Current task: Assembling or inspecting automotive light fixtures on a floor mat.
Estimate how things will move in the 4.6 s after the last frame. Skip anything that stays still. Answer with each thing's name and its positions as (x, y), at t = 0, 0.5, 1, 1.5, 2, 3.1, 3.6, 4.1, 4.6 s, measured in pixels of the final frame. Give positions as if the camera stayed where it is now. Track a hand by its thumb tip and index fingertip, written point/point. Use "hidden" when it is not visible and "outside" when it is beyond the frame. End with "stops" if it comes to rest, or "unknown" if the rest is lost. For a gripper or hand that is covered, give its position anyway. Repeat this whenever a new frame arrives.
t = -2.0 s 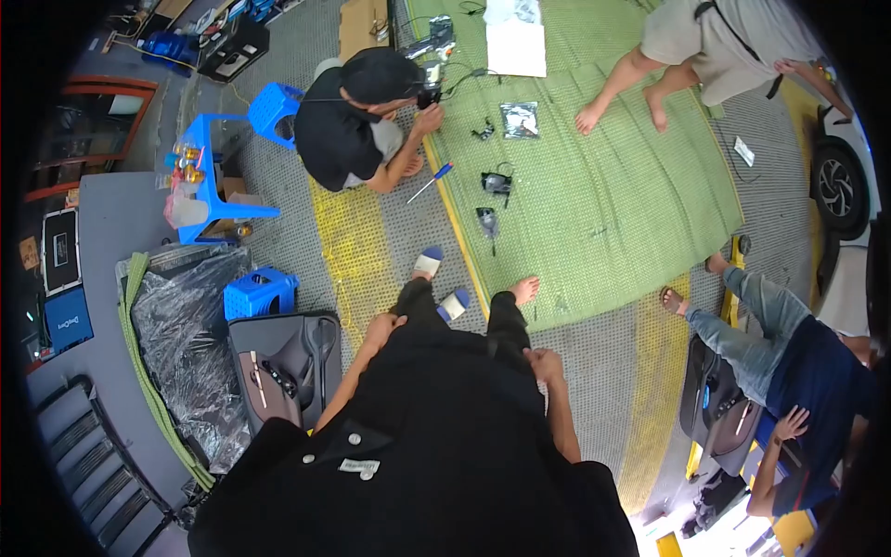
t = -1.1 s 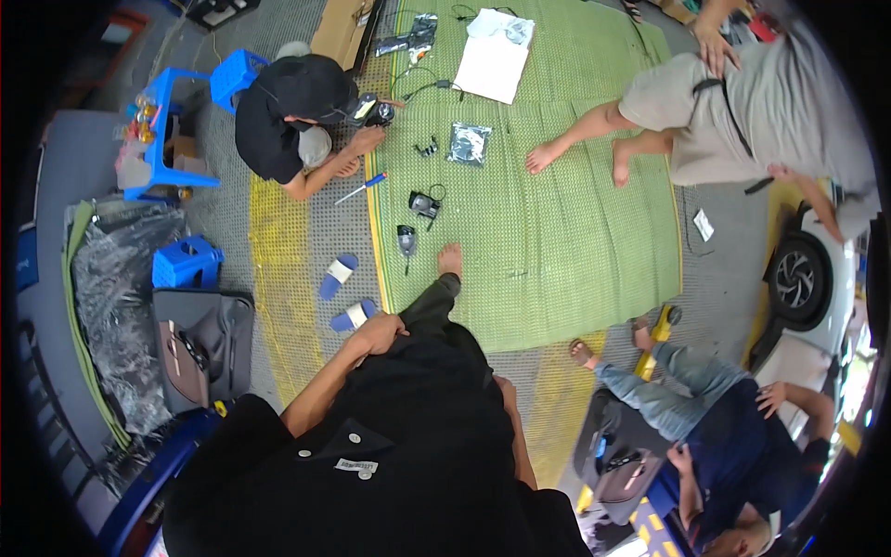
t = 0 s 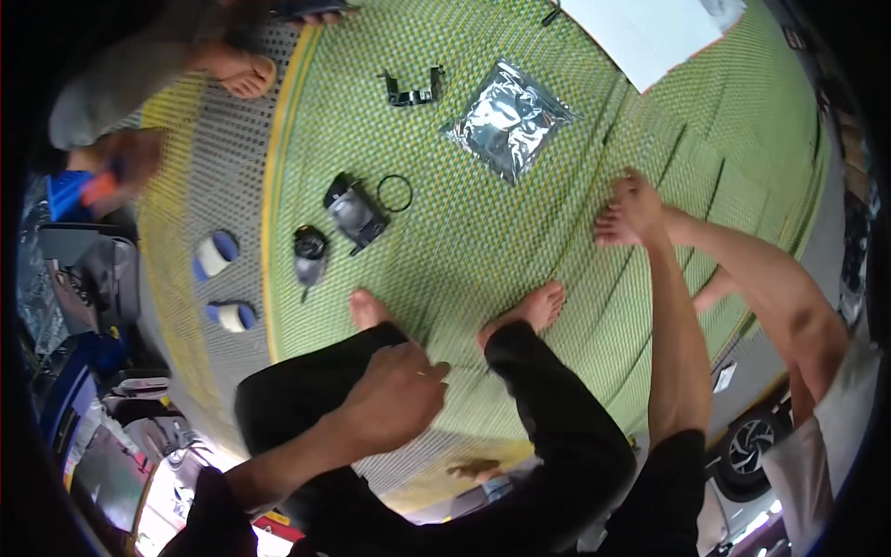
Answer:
red and white cardboard box: (654, 28) outside outside (633, 23) (602, 48) (589, 42) (596, 36) (575, 40) (590, 37)
white translucent wrapping bag: outside outside (708, 5) (702, 44) (694, 66) (687, 57) (697, 46) (685, 85) (648, 113)
left hand: (440, 393)/(438, 378) (442, 297)/(441, 259) (447, 331)/(460, 288) (443, 305)/(457, 272) (441, 294)/(448, 272) (451, 305)/(450, 272) (438, 295)/(441, 260) (413, 306)/(425, 269) (414, 320)/(427, 287)
right hand: (619, 181)/(623, 172) (674, 55)/(671, 68) (647, 39)/(653, 49) (652, 97)/(648, 94) (585, 119)/(581, 130) (665, 86)/(657, 82) (684, 70)/(682, 69) (660, 103)/(660, 102) (601, 97)/(602, 97)

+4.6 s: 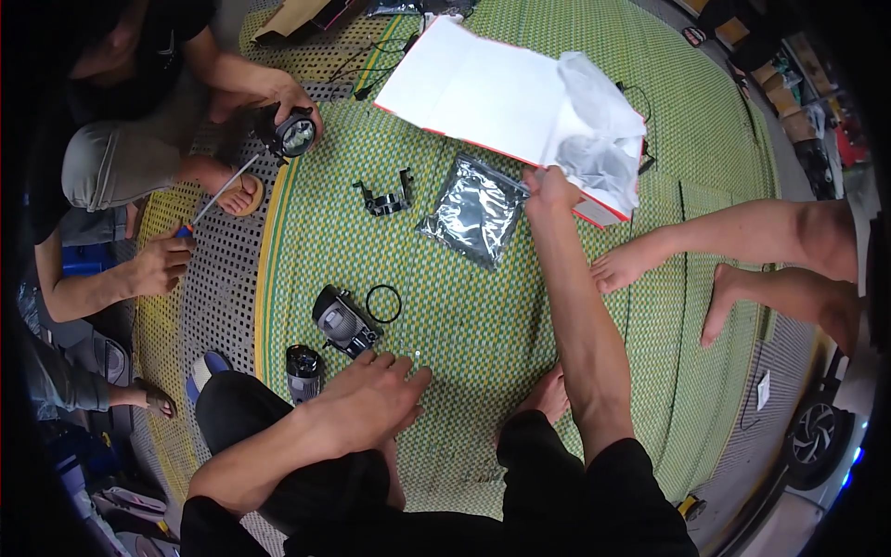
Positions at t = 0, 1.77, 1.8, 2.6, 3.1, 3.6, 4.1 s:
red and white cardboard box: (526, 114) (510, 171) stops
black cable harness with driver module: hidden (624, 229) (624, 229) (624, 229) (624, 229) (620, 285) (626, 294)
white translucent wrapping bag: (596, 164) (501, 211) (501, 210) (489, 202) (503, 211) stops
left hand: (418, 414)/(426, 378) (468, 390)/(475, 368) (469, 391)/(476, 367) (471, 363)/(471, 350) (483, 350)/(476, 334) (516, 283)/(533, 265) (514, 286)/(528, 276)
right hand: (551, 166)/(553, 167) (533, 219)/(536, 204) (535, 214)/(538, 204) (485, 244)/(521, 196) (527, 277)/(544, 249) (540, 296)/(532, 297) (530, 282)/(518, 293)

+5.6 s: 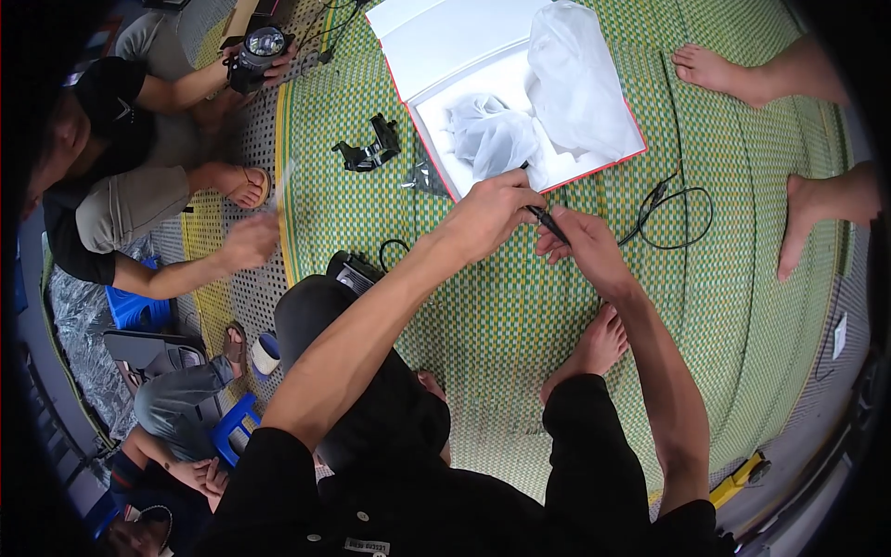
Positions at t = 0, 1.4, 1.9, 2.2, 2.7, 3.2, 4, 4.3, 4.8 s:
black cable harness with driver module: (657, 217) (676, 213) (703, 203) (636, 64) (608, 94) (596, 97) (564, 93) (554, 72) (554, 72)
left hand: (531, 219)/(540, 203) (537, 219)/(542, 203) (532, 219)/(545, 199) (526, 234)/(543, 201) (524, 239)/(540, 201) (523, 241)/(539, 199) (516, 232)/(526, 201) (500, 206)/(501, 190) (492, 186)/(476, 180)
right hand: (543, 226)/(541, 215) (596, 255)/(597, 254) (790, 111)/(761, 96) unknown

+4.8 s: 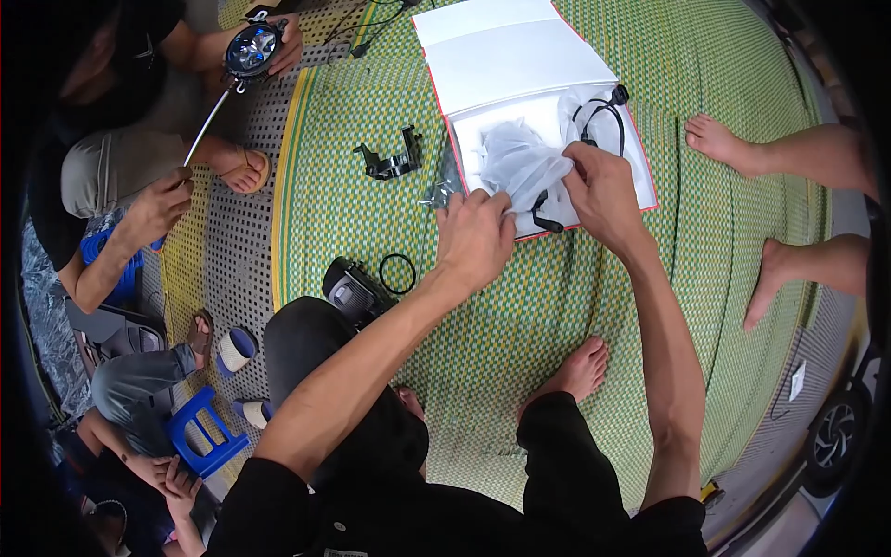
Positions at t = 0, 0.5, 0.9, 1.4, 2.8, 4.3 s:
white translucent wrapping bag: (523, 167) (539, 150) (571, 151) (582, 328) (587, 307) (587, 306)
black finned projector fog lamp: hidden (532, 144) (574, 168) hidden hidden hidden
left hand: (514, 219)/(498, 210) (508, 163)/(499, 174) (540, 197)/(537, 198) (623, 380)/(610, 377) (532, 363)/(516, 340) (558, 351)/(538, 325)
right hand: (568, 168)/(566, 160) (570, 126)/(567, 124) (622, 109)/(603, 99) (618, 275)/(606, 280) (603, 235)/(601, 229) (599, 300)/(590, 289)

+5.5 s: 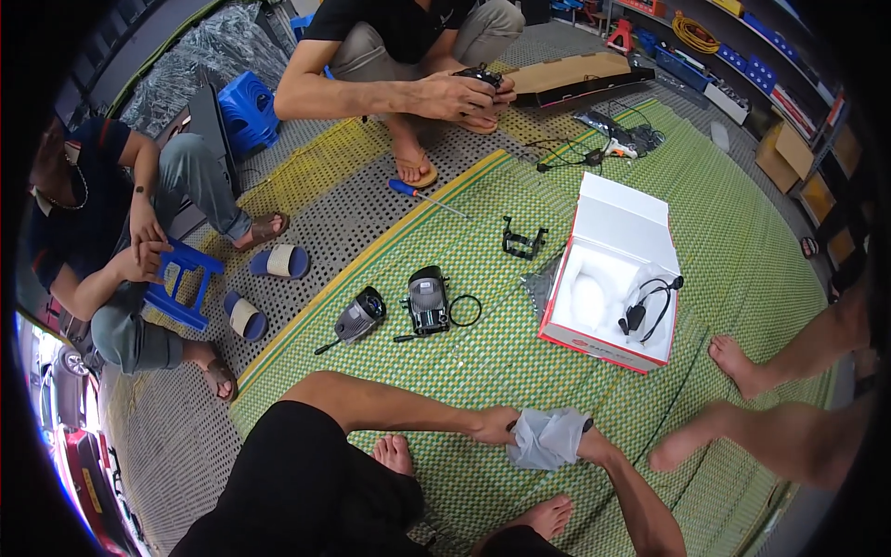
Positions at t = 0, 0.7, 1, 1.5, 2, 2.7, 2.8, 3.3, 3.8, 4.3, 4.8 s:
white translucent wrapping bag: (547, 437) (553, 404) (546, 411) (521, 413) (461, 461) (435, 452) (430, 453) (427, 457) (436, 452) (425, 442) (425, 442)
black finned projector fog lamp: hidden hidden (594, 419) (600, 410) (602, 406) (550, 406) (537, 404) (509, 396) (531, 385) (510, 399) (492, 404)
left hand: (519, 445)/(523, 436) (518, 375)/(516, 376) (504, 386)/(503, 386) (465, 402)/(465, 402) (422, 403)/(435, 406) (432, 396)/(436, 395) (423, 395)/(422, 393) (392, 405)/(402, 398) (456, 413)/(452, 406) (519, 358)/(518, 393) (511, 352)/(504, 381)
right hand: (547, 502)/(562, 501) (567, 442)/(569, 435) (595, 409)/(583, 400) (602, 405)/(596, 398) (600, 401)/(585, 396) (579, 391)/(558, 388) (564, 389)/(545, 383) (530, 386)/(521, 379) (565, 367)/(532, 370) (521, 413)/(535, 383) (482, 452)/(527, 372)

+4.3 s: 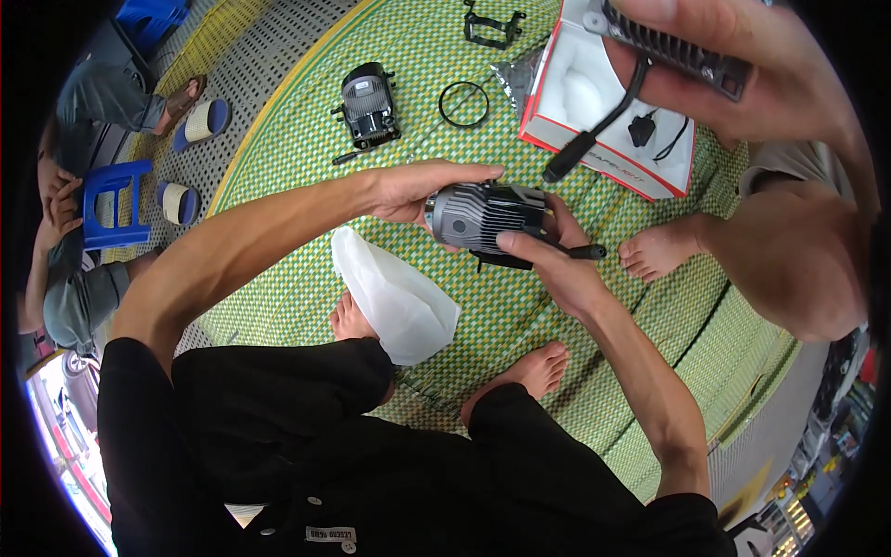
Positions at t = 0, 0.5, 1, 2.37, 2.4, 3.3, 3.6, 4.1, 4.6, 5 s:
white translucent wrapping bag: (398, 299) (398, 299) (398, 299) (405, 312) (396, 315) (535, 244) (618, 134) (576, 85) (583, 96) (578, 98)
black finned projector fog lamp: (487, 220) (463, 229) (467, 238) (450, 227) (448, 228) (452, 235) (445, 231) (437, 236) outside outside
left hand: (496, 161)/(498, 211) (484, 154)/(478, 195) (482, 175)/(479, 210) (456, 172)/(466, 196) (454, 171)/(464, 196) (460, 176)/(465, 201) (448, 174)/(456, 197) (430, 195)/(438, 198) (358, 50)/(421, 78) (439, 147)/(451, 178)
right hand: (506, 239)/(520, 198) (456, 300)/(511, 178) (518, 221)/(509, 210) (465, 323)/(449, 294) (455, 324)/(437, 289) (554, 231)/(546, 215) (632, 139)/(640, 114) (579, 120)/(578, 98) (581, 105)/(582, 79) (565, 100)/(567, 93)

